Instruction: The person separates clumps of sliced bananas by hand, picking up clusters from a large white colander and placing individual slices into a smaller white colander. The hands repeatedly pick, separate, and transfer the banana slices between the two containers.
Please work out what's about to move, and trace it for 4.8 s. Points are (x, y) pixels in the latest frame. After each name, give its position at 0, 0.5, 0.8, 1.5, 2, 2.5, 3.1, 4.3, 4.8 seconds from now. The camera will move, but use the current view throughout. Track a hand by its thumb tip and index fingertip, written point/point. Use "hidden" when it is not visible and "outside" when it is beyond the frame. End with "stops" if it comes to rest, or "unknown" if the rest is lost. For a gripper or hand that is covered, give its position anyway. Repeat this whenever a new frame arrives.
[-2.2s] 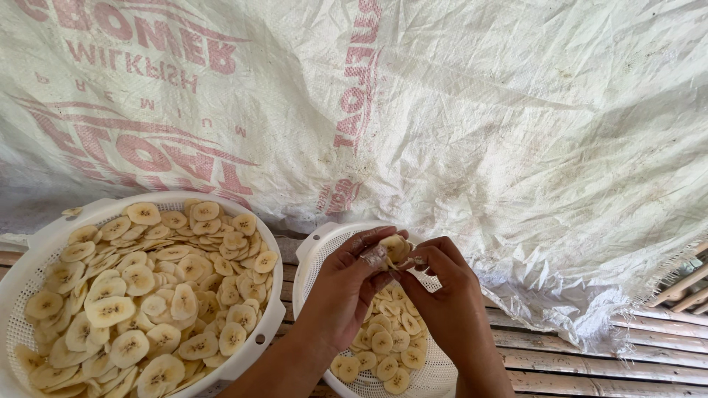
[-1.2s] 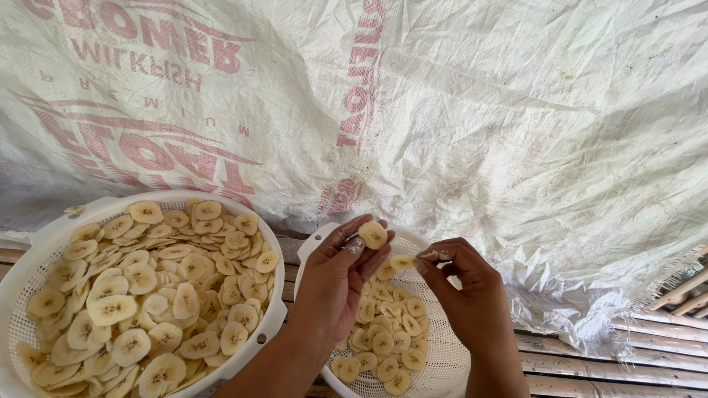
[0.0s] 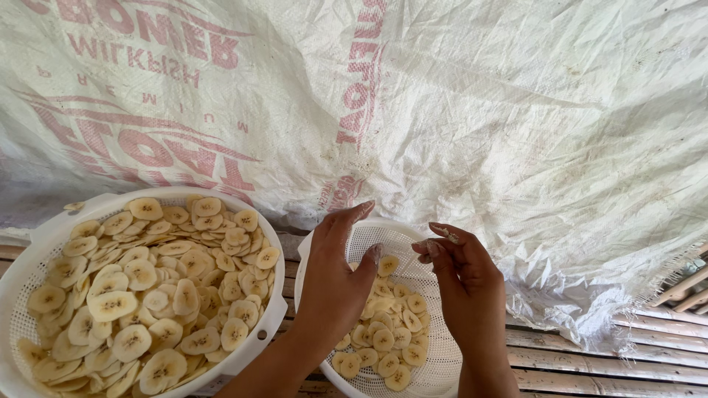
clump of banana slices: hidden hidden hidden (132, 288) (79, 251) (326, 236) (347, 247) stops
left hand: (372, 254)/(367, 204) (209, 256)/(201, 223) (139, 309)/(160, 258) (140, 318)/(149, 260) (130, 226)/(125, 217) (320, 200)/(326, 200) (341, 220)/(349, 220) (330, 225)/(337, 225) (318, 224)/(339, 224)
right hand: (435, 248)/(433, 227) (431, 246)/(431, 231) (433, 246)/(432, 231) (431, 247)/(427, 233) (430, 246)/(426, 233) (393, 280)/(394, 248) (426, 253)/(426, 242) (375, 291)/(373, 267) (379, 283)/(381, 259)

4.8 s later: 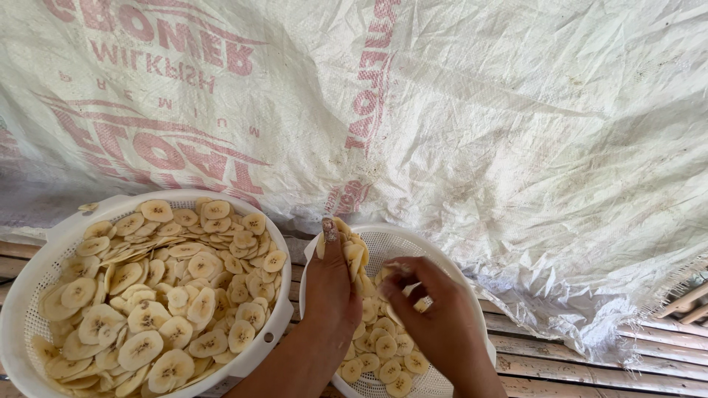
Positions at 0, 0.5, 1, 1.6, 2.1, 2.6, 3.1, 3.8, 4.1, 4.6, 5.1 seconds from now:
clump of banana slices: (352, 252) (351, 253) (380, 261) (378, 264) (388, 262) (386, 244) (399, 249) (386, 236) (384, 232) (380, 235) (404, 256)
left hand: (326, 229)/(347, 229) (330, 228)/(345, 227) (361, 237)/(379, 241) (358, 242)/(380, 242) (362, 247)/(384, 248) (363, 245)/(390, 247) (393, 257)/(388, 231) (381, 254)/(375, 217) (391, 258)/(380, 216) (391, 246)/(378, 215) (415, 262)/(404, 236)
right hand: (387, 289)/(389, 265) (404, 283)/(403, 271) (406, 278)/(404, 260) (398, 289)/(387, 268) (422, 268)/(415, 248) (389, 288)/(388, 260) (469, 254)/(470, 234) (462, 252)/(460, 234) (408, 274)/(411, 247) (468, 250)/(463, 234) (458, 255)/(459, 237)

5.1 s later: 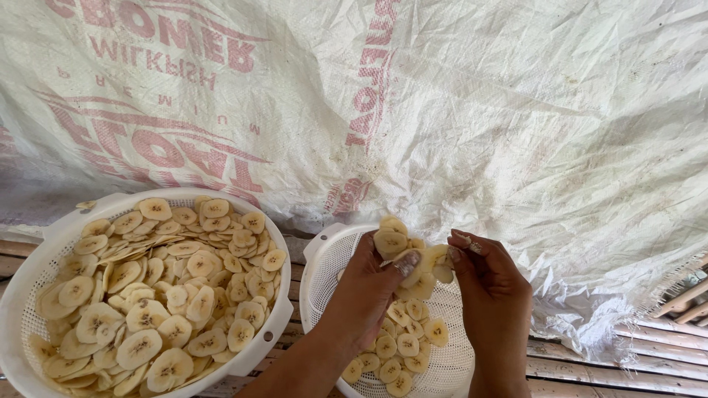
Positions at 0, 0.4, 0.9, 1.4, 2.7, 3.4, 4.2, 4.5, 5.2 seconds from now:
clump of banana slices: (403, 254) (399, 249) (382, 239) (392, 247) (386, 238) (392, 245) (401, 258) (396, 255) (404, 272)
left hand: (414, 260)/(402, 235) (411, 261)/(395, 228) (388, 241)/(381, 225) (388, 263)/(388, 223) (385, 258)/(384, 217) (392, 263)/(395, 229) (408, 269)/(409, 242) (395, 268)/(400, 235) (397, 273)/(417, 255)
right hand: (456, 253)/(457, 235) (426, 275)/(438, 235) (451, 253)/(446, 239) (440, 256)/(439, 240) (442, 258)/(439, 243) (451, 252)/(451, 243) (430, 271)/(426, 247) (452, 259)/(452, 246) (471, 246)/(466, 237)

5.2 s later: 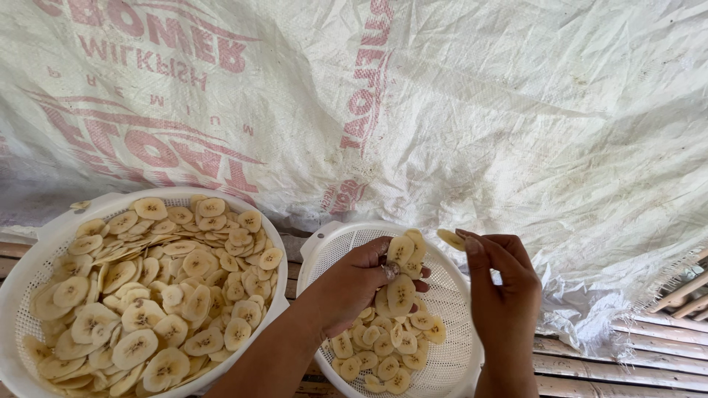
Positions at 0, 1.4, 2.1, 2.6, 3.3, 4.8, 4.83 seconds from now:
clump of banana slices: (403, 269) (404, 267) (405, 263) (399, 252) (410, 279) (384, 237) (385, 237)
left hand: (396, 269)/(416, 251) (399, 261)/(415, 257) (405, 266)/(415, 259) (394, 257)/(410, 247) (418, 280)/(419, 284) (385, 262)/(388, 225) (388, 262)/(389, 226)
right hand: (471, 243)/(465, 234) (444, 268)/(442, 239) (446, 261)/(443, 246) (478, 246)/(464, 244) (446, 257)/(441, 249) (401, 285)/(401, 253) (401, 284)/(400, 252)

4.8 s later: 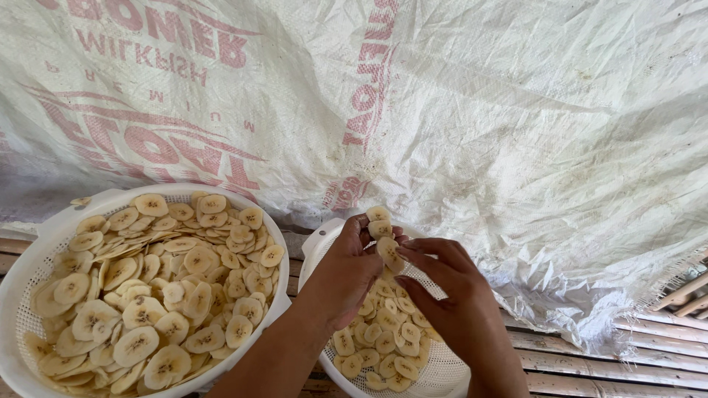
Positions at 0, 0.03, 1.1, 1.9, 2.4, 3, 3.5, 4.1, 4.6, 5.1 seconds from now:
clump of banana slices: (384, 237) (385, 237) (380, 226) (385, 226) (403, 245) (397, 235) hidden hidden hidden hidden
clump of banana slices: hidden hidden hidden hidden hidden hidden hidden hidden (193, 280) (316, 237)
left hand: (385, 262)/(388, 225) (388, 262)/(389, 225) (396, 253)/(383, 216) (395, 248)/(393, 220) (385, 241)/(404, 237) (381, 244)/(391, 230) (335, 242)/(344, 219) (184, 339)/(207, 295) (197, 293)/(213, 250) (300, 233)/(305, 213)
right hand: (401, 285)/(401, 253) (400, 284)/(400, 252) (424, 270)/(418, 250) (428, 262)/(424, 239) (415, 268)/(421, 239) (440, 261)/(442, 240) (440, 262)/(433, 248) (438, 263)/(431, 251) (438, 267)/(430, 255) (389, 296)/(386, 265)

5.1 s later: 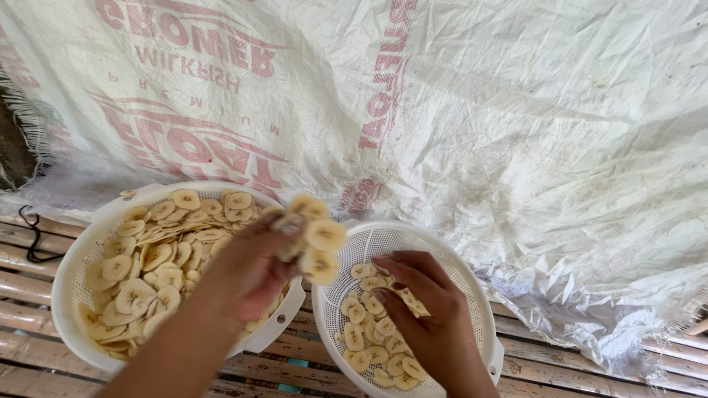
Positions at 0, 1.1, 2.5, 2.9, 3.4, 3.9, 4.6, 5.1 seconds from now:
clump of banana slices: (313, 238) (359, 239) (370, 252) (355, 239) (368, 245) (369, 247) (378, 254) (384, 261)
left hand: (298, 233)/(305, 214) (354, 238)/(358, 222) (348, 248)/(369, 238) (338, 246)/(351, 224) (349, 253)/(360, 229) (360, 257)/(372, 229) (367, 273)/(381, 235) (379, 276)/(389, 245)
right hand: (377, 295)/(375, 264) (392, 256)/(396, 233) (374, 285)/(381, 257) (398, 281)/(395, 269) (378, 285)/(384, 258) (394, 276)/(385, 243) (425, 246)/(422, 235) (388, 277)/(391, 262)

